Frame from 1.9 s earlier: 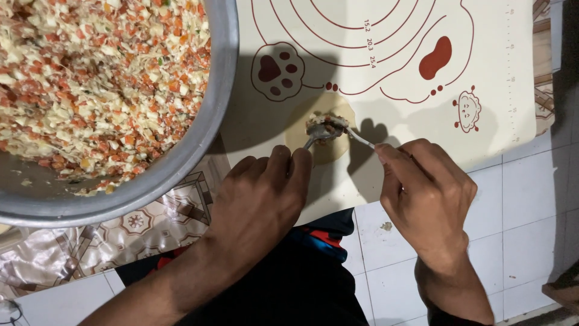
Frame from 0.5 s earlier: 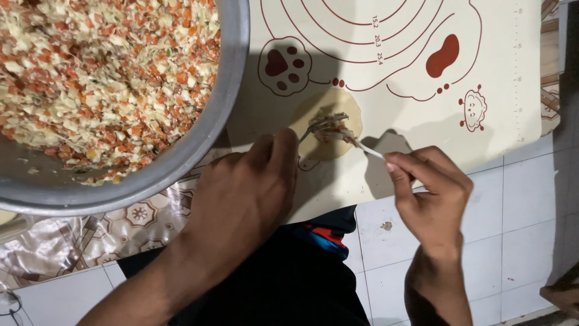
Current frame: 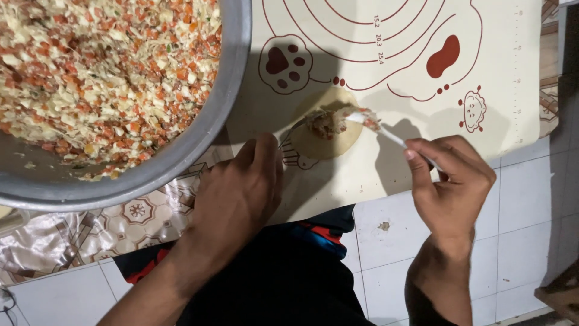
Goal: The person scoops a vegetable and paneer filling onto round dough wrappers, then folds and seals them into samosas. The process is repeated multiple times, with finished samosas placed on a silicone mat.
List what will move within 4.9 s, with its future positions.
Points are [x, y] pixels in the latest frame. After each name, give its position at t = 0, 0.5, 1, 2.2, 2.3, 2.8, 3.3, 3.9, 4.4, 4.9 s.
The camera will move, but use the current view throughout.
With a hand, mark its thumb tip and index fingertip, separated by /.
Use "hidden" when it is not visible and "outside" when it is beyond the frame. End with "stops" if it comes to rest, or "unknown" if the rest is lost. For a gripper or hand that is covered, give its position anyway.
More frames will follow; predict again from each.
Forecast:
metal spoon: [291, 129] [294, 127] [294, 134] [286, 130] [283, 136] [289, 140] [247, 175] [46, 158] [53, 153] [59, 160]
white plastic spoon: [391, 136] [384, 137] [385, 157] [395, 146] [394, 146] [385, 145] [402, 120] [197, 50] [201, 64] [172, 92]
left hand: [278, 155]/[267, 161] [282, 152]/[273, 155] [286, 155]/[276, 154] [268, 164]/[260, 174] [263, 172]/[254, 178] [269, 178]/[261, 183] [219, 227]/[217, 221] [20, 189]/[15, 196] [35, 181]/[30, 181] [40, 191]/[33, 196]
right hand: [412, 147]/[410, 140] [408, 149]/[406, 144] [415, 167]/[409, 162] [417, 160]/[412, 153] [414, 162]/[410, 150] [410, 166]/[400, 152] [425, 138]/[427, 122] [220, 25]/[235, 58] [226, 40]/[220, 59] [181, 75]/[193, 84]

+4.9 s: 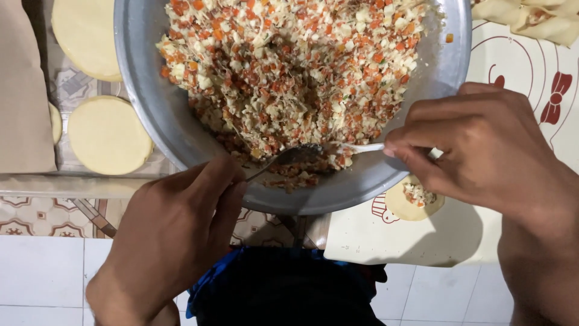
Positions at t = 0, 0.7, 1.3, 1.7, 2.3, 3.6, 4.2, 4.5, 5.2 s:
metal spoon: [263, 169] [271, 177] [291, 166] [266, 159] [402, 194] [431, 206] stops
white plastic spoon: [369, 148] [394, 146] [398, 143] [410, 143] [473, 220] [467, 224] [466, 226] [468, 230] [462, 229]
left hand: [239, 189]/[233, 192] [240, 197]/[236, 201] [267, 185]/[257, 193] [243, 176]/[233, 187] [350, 228]/[365, 222] [400, 225]/[422, 212] [400, 224]/[409, 231] [394, 220]/[407, 222] [400, 219]/[411, 222]
right hand: [392, 143]/[389, 149] [404, 149]/[404, 143] [412, 145]/[414, 141] [422, 144]/[429, 140] [481, 233]/[487, 219] [482, 241]/[484, 237] [481, 243]/[483, 239] [483, 246]/[485, 244] [477, 247]/[480, 243]

